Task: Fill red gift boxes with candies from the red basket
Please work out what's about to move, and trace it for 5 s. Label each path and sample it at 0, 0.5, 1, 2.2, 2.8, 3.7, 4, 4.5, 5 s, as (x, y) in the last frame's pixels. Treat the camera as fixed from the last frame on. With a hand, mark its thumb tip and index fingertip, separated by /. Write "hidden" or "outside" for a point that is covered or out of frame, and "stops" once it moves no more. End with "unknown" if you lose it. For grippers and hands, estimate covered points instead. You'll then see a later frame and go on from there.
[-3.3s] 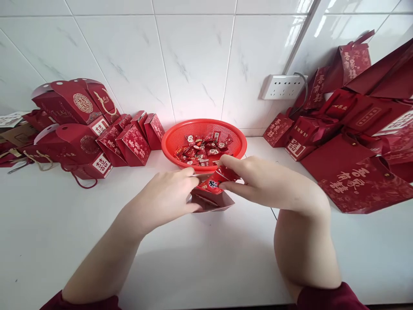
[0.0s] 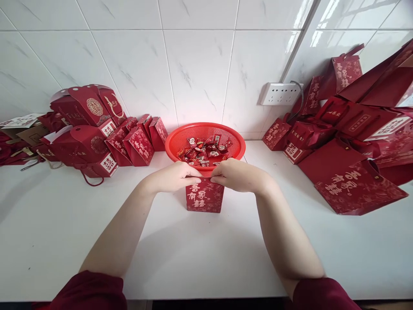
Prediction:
red gift box with gold calligraphy: (205, 195) (204, 195) (202, 199) (128, 164) (146, 140) (152, 144) stops
red gift box with wedding couple picture: hidden hidden hidden hidden hidden (263, 148) (263, 148) (257, 143) (256, 182)
left hand: (198, 181)/(187, 183) (203, 179)/(205, 181) (199, 187)/(201, 186) (105, 149)/(103, 157) (135, 132)/(131, 142) (148, 142)/(148, 147) (154, 138)/(145, 136) (182, 134)/(182, 129) (211, 167)/(214, 164)
right hand: (216, 179)/(228, 182) (215, 176)/(224, 183) (215, 180)/(226, 183) (231, 170)/(230, 177) (209, 217)/(205, 208) (207, 207)/(206, 197) (228, 180)/(223, 176) (251, 154)/(249, 156) (272, 150)/(265, 157)

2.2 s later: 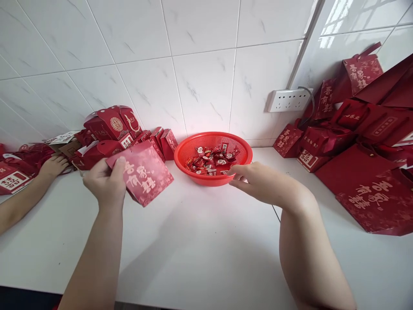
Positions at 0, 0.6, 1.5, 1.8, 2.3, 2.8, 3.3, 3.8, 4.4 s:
red gift box with gold calligraphy: (142, 173) (158, 151) (164, 153) stops
red gift box with wedding couple picture: hidden hidden (266, 158) (266, 158) (263, 152) (260, 192) (214, 216) (210, 220) (216, 206)
left hand: (124, 161)/(122, 168) (148, 144)/(145, 153) (160, 152)/(160, 156) (165, 148)/(158, 147) (187, 146)/(188, 141) (213, 177)/(216, 174) (212, 205)/(219, 213) (215, 271)/(235, 238) (211, 201)/(219, 191)
right hand: (234, 180)/(234, 186) (211, 226)/(208, 217) (210, 216)/(210, 206) (230, 190)/(226, 185) (257, 163)/(257, 164) (276, 160)/(269, 166) (241, 187)/(231, 197) (227, 208)/(230, 218) (234, 189)/(226, 196)

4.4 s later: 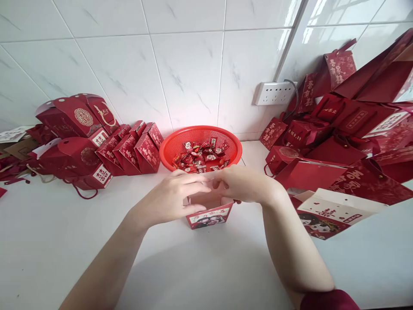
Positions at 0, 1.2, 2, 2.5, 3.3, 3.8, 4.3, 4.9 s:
red gift box with wedding couple picture: (209, 209) (202, 220) (206, 222) (214, 227) (205, 221) (207, 205) (210, 197) (209, 204)
dark red candy packet with white emblem: hidden hidden (209, 180) (211, 199) hidden hidden hidden hidden
left hand: (203, 205)/(212, 193) (203, 203)/(216, 203) (209, 198)/(212, 204) (208, 218)/(199, 217) (186, 185)/(185, 187) (188, 148)/(184, 148) (195, 146)/(194, 145) (200, 157)/(197, 154)
right hand: (227, 189)/(219, 197) (205, 160)/(207, 157) (220, 184)/(221, 191) (222, 191)/(218, 198) (221, 190)/(220, 199) (227, 185)/(220, 195) (229, 181)/(228, 189) (220, 188)/(225, 195)

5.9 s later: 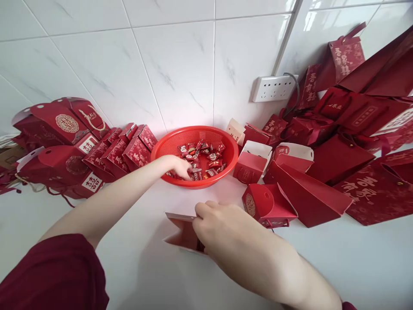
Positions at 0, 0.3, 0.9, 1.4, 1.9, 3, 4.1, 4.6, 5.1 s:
red gift box with wedding couple picture: (186, 234) (187, 229) (186, 230) (188, 233) (205, 213) (197, 233) (205, 227) (208, 244) (208, 235)
orange-red candy with gold lettering: hidden hidden hidden hidden (168, 151) (193, 177) (213, 208) (196, 233) (196, 233)
left hand: (192, 182)/(192, 173) (188, 167)/(196, 162) (184, 175)/(194, 165) (192, 174)/(192, 170) (170, 157)/(174, 146) (188, 189)/(196, 185) (197, 240)/(174, 236) (201, 256)/(185, 239) (197, 253)/(199, 239)
right hand: (218, 244)/(215, 251) (217, 242)/(220, 248) (213, 236)/(210, 239) (213, 235)/(209, 236) (214, 200)/(204, 198) (194, 202)/(203, 212) (221, 205)/(229, 213) (209, 234)/(215, 242) (228, 196)/(225, 202)

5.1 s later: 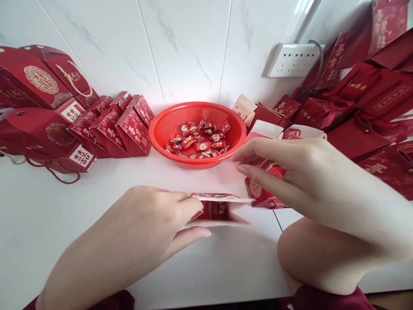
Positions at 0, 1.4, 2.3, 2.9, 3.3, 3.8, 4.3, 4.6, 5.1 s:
red gift box with wedding couple picture: (216, 211) (212, 200) (215, 198) (214, 207) (214, 207) (214, 207) (212, 206) (202, 191) (187, 200)
small red wrapped candy: hidden hidden (174, 123) (209, 156) (210, 176) (215, 165) (227, 205) (223, 291) outside
left hand: (205, 229)/(206, 215) (186, 148)/(183, 148) (181, 130)/(183, 130) (208, 171)/(210, 145) (216, 184)/(212, 173) (217, 164)/(215, 170) (211, 171)/(197, 185) (185, 166)/(184, 174) (139, 177)/(153, 168)
right hand: (247, 166)/(241, 174) (247, 192)/(242, 203) (239, 179)/(236, 189) (219, 160)/(237, 176) (209, 161)/(225, 178) (217, 174)/(212, 161) (230, 203)/(219, 209) (237, 271)/(228, 274) outside

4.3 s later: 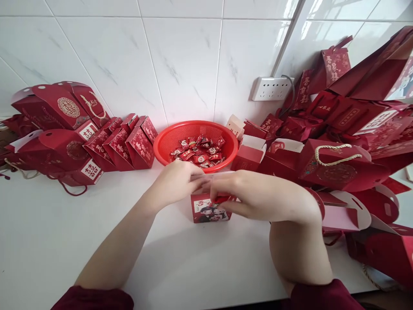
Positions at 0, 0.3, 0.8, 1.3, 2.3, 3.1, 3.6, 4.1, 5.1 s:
red gift box with wedding couple picture: (210, 207) (201, 190) (190, 196) (190, 194) (198, 202) (199, 204) (196, 203) (196, 203) (191, 204)
small red wrapped candy: (221, 202) (219, 266) (216, 288) (216, 287) (213, 280) (204, 262) (196, 253) (195, 246) (199, 282)
left hand: (209, 178)/(197, 190) (189, 170)/(188, 177) (160, 176)/(171, 168) (164, 173)/(167, 169) (186, 184)/(187, 190) (194, 183)/(179, 197) (196, 185)/(192, 190) (197, 183)/(191, 189) (182, 186)/(184, 186)
right hand: (224, 201)/(215, 206) (228, 249)/(223, 255) (231, 279)/(211, 283) (223, 278)/(214, 275) (222, 263)/(207, 255) (222, 250)/(212, 261) (214, 247)/(210, 253) (212, 245)/(204, 243) (208, 266)/(210, 267)

